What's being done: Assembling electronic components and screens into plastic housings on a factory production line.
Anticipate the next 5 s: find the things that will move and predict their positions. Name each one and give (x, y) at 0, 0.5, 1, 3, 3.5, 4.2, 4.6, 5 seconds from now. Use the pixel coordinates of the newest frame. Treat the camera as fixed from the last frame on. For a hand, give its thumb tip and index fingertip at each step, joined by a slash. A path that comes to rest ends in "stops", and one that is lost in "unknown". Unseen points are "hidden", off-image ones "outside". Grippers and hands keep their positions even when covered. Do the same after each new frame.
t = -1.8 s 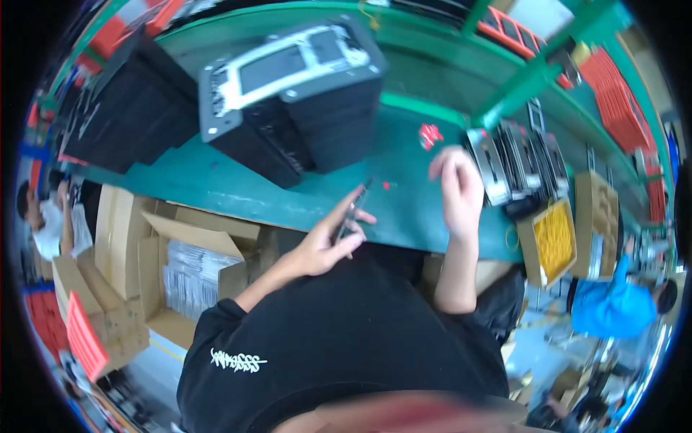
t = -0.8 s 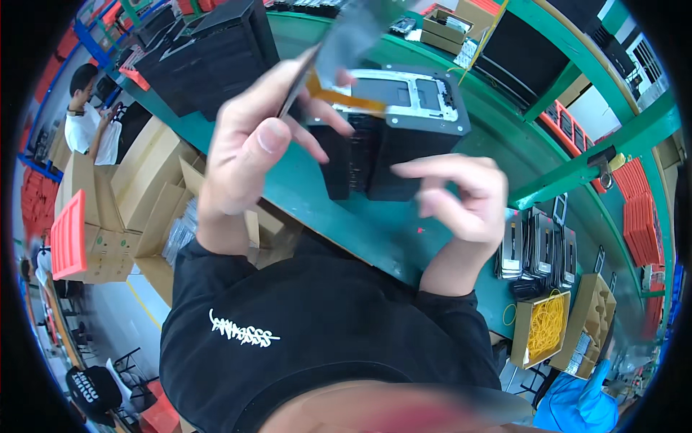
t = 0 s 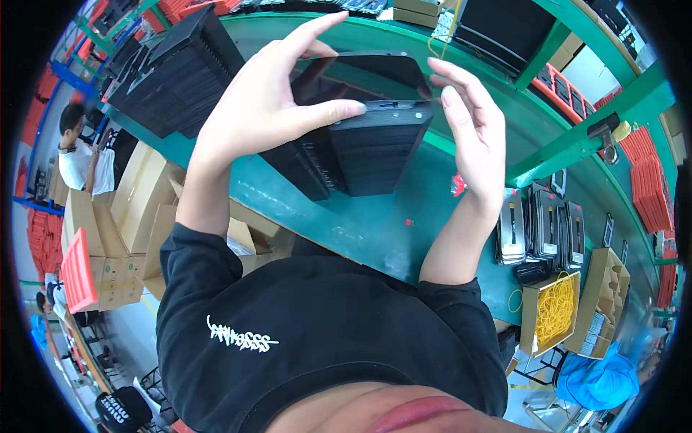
phone screen with flex cable: (362, 79) (343, 81) (348, 84) (342, 92) hidden hidden (276, 143) (276, 143)
black plastic fixture tray: (368, 106) (368, 106) (343, 92) (345, 102) (251, 148) (275, 145) stops
silver metal phone frame: (559, 182) (559, 182) (559, 182) (559, 182) hidden hidden (527, 141) (465, 120)
thin pick tool on yellow cord: hidden hidden hidden (354, 114) (514, 100) hidden hidden hidden
left hand: (345, 106)/(341, 16) (332, 118)/(328, 20) (298, 101)/(295, 17) (241, 100)/(270, 65) (272, 158)/(263, 137) (315, 174)/(324, 141) (301, 166)/(317, 138) (297, 165)/(312, 138)
right hand: (440, 97)/(437, 58) (410, 93)/(422, 45) (411, 91)/(416, 48) (375, 190)/(371, 177) (520, 100)/(503, 109) (508, 93)/(504, 84) (505, 122)/(519, 128) (481, 119)/(490, 118)

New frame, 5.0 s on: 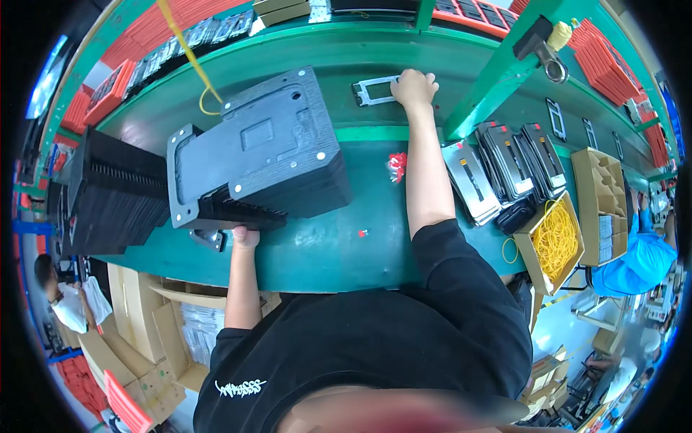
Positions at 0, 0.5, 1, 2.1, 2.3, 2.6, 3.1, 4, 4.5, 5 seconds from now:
phone screen with flex cable: (470, 183) (470, 183) hidden hidden hidden (466, 171) (377, 238) (323, 255) (200, 214) (234, 130)
silver metal phone frame: (381, 90) (409, 23) (243, 124) (190, 161) (230, 159) stops
left hand: (236, 231)/(239, 194) (256, 220)/(257, 172) (260, 212)/(234, 150) (262, 210)/(232, 158) (260, 215)/(247, 188) (280, 260)/(289, 253) (387, 276)/(387, 225) (286, 279)/(338, 256) (167, 302)/(211, 205) (223, 167)/(188, 81)
right hand: (395, 82)/(405, 76) (413, 47)/(419, 56) (280, 101)/(305, 89) (188, 162)/(215, 145) (342, 137)/(338, 129) (473, 196)/(481, 184) (405, 274)/(400, 260) (406, 147)/(415, 144) (300, 296)/(250, 262) (382, 70)/(363, 62)

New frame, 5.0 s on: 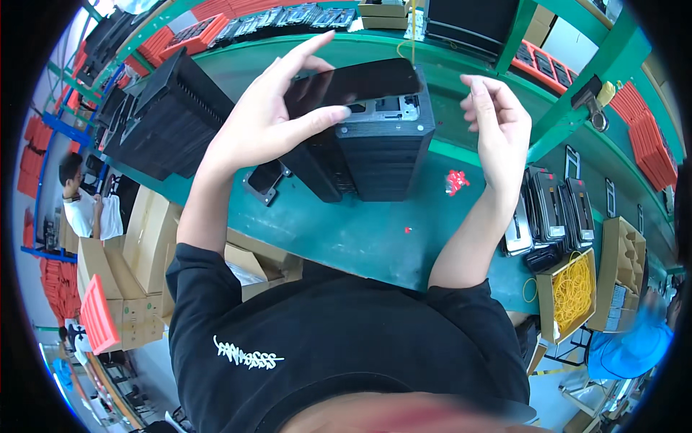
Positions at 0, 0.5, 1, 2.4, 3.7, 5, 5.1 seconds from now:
phone screen with flex cable: (351, 87) (361, 92) (355, 96) (359, 98) (344, 113) stops
black plastic fixture tray: (373, 114) (373, 114) (373, 114) (357, 105) (346, 117) stops
left hand: (332, 111)/(327, 35) (347, 119)/(344, 32) (341, 124)/(340, 38) (294, 108)/(301, 59) (303, 175)/(307, 104) (292, 147)/(298, 95) (303, 171)/(304, 109)
right hand: (474, 85)/(460, 76) (426, 96)/(423, 58) (414, 107)/(421, 59) (428, 71)/(411, 60) (361, 217)/(345, 205) (368, 186)/(361, 180) (367, 193)/(357, 190)

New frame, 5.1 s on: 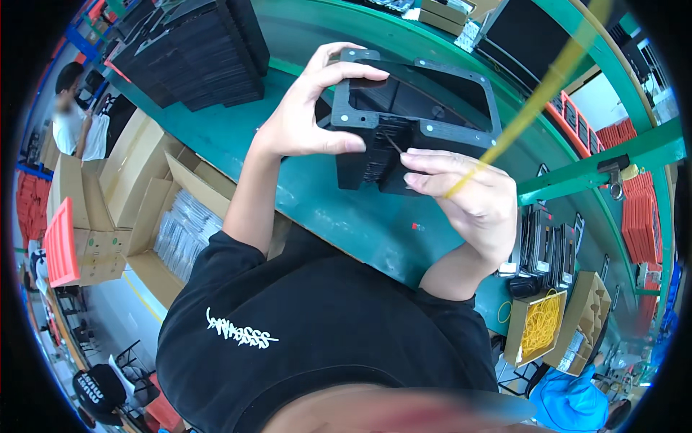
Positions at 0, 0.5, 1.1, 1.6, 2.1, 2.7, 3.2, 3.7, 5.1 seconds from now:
phone screen with flex cable: (419, 97) (416, 93) (302, 110) (295, 138) (294, 143) (291, 143) (303, 114) (295, 117) (307, 137)
black plastic fixture tray: (417, 103) (413, 98) (301, 115) (298, 140) (296, 144) (294, 144) (304, 116) (295, 121) (312, 145)
phone screen with flex cable: (512, 245) (512, 245) (512, 245) (512, 245) (512, 245) (512, 245) (512, 245) (512, 245) (509, 227)
silver metal phone frame: (542, 170) (542, 170) (542, 170) (542, 170) (542, 170) (480, 134) (504, 118) (426, 90) (416, 97)
thin pick tool on yellow cord: (396, 147) (405, 136) (535, 118) (517, 115) hidden hidden hidden hidden hidden
left hand: (359, 139)/(378, 76) (366, 129)/(379, 68) (291, 130)/(281, 108) (275, 154)/(263, 122) (275, 156)/(262, 122) (275, 155)/(262, 122) (286, 154)/(274, 119) (288, 152)/(277, 117) (272, 180)/(264, 165)
right hand: (420, 182)/(418, 177) (415, 159)/(417, 154) (541, 133)/(552, 131) (496, 110)/(510, 102) (515, 117)/(530, 118) (493, 129)/(504, 130) (511, 135)/(514, 140) (467, 94)/(480, 95) (513, 209)/(519, 199)

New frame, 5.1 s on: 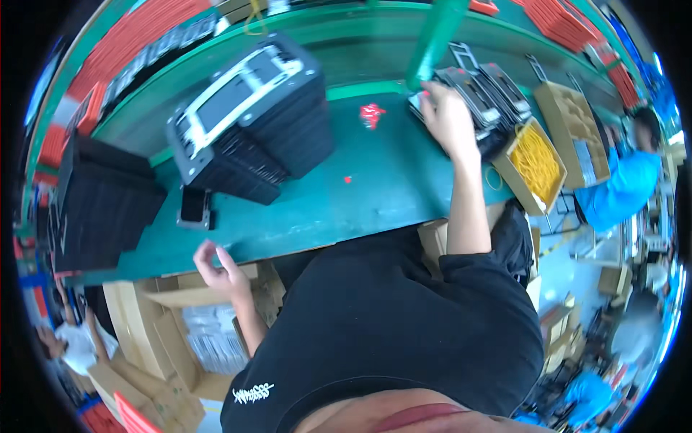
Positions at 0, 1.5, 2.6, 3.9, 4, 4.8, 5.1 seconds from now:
phone screen with flex cable: (430, 114) (316, 191) (247, 75) (241, 99) (243, 97) (238, 100) (237, 103)
thin pick tool on yellow cord: hidden hidden hidden hidden hidden (261, 124) (250, 148)
left hand: (222, 246)/(208, 241) (283, 216)/(319, 174) (236, 105)/(216, 49) (200, 152)/(199, 115) (198, 148)/(201, 112) (233, 172)/(211, 115) (235, 168)/(208, 116)
right hand: (419, 97)/(417, 84) (374, 110)/(374, 98) (308, 33)/(293, 20) (298, 61)/(272, 52) (304, 51)/(282, 43) (290, 100)/(290, 89) (275, 148)/(274, 154)

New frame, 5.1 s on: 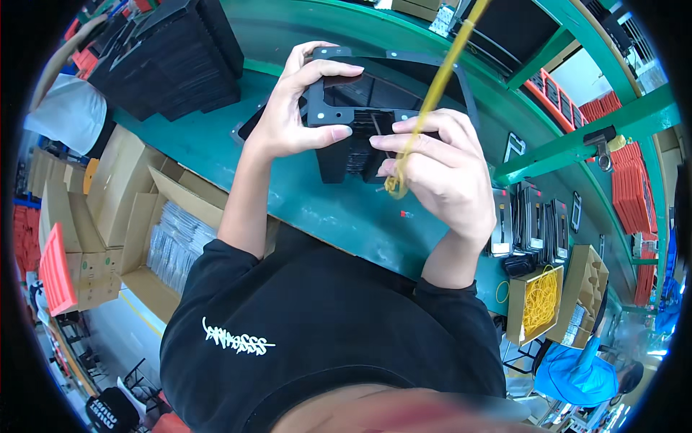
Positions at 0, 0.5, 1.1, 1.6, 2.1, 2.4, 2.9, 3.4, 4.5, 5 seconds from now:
phone screen with flex cable: (389, 87) (274, 64) (251, 129) (251, 135) (270, 115) stops
black plastic fixture tray: (386, 92) (274, 67) (250, 133) (250, 139) (269, 119) (259, 122) stops
silver metal phone frame: (515, 148) (515, 148) (515, 148) (464, 117) (487, 104) (501, 94) (389, 80) (380, 89) (396, 90) (396, 90)
phone screen with flex cable: (501, 224) (501, 224) (501, 224) (501, 224) (501, 224) (501, 224) hidden hidden (421, 211) (399, 234)
thin pick tool on yellow cord: (381, 135) (488, 91) hidden hidden hidden hidden hidden hidden hidden hidden
left hand: (343, 136)/(355, 73) (258, 82)/(253, 68) (260, 152)/(244, 118) (263, 152)/(243, 119) (267, 149)/(244, 111) (289, 138)/(252, 72) (354, 135)/(339, 26) (357, 138)/(340, 33) (396, 253)/(407, 196) (389, 265)/(412, 232)
right hand: (399, 153)/(398, 159) (499, 119)/(525, 123) (485, 98)/(498, 93) (460, 114)/(471, 115) (491, 118)/(495, 123) (529, 107)/(525, 106) (430, 92)/(443, 86) (428, 95)/(438, 91) (433, 240)/(438, 219) (414, 233)/(413, 226)

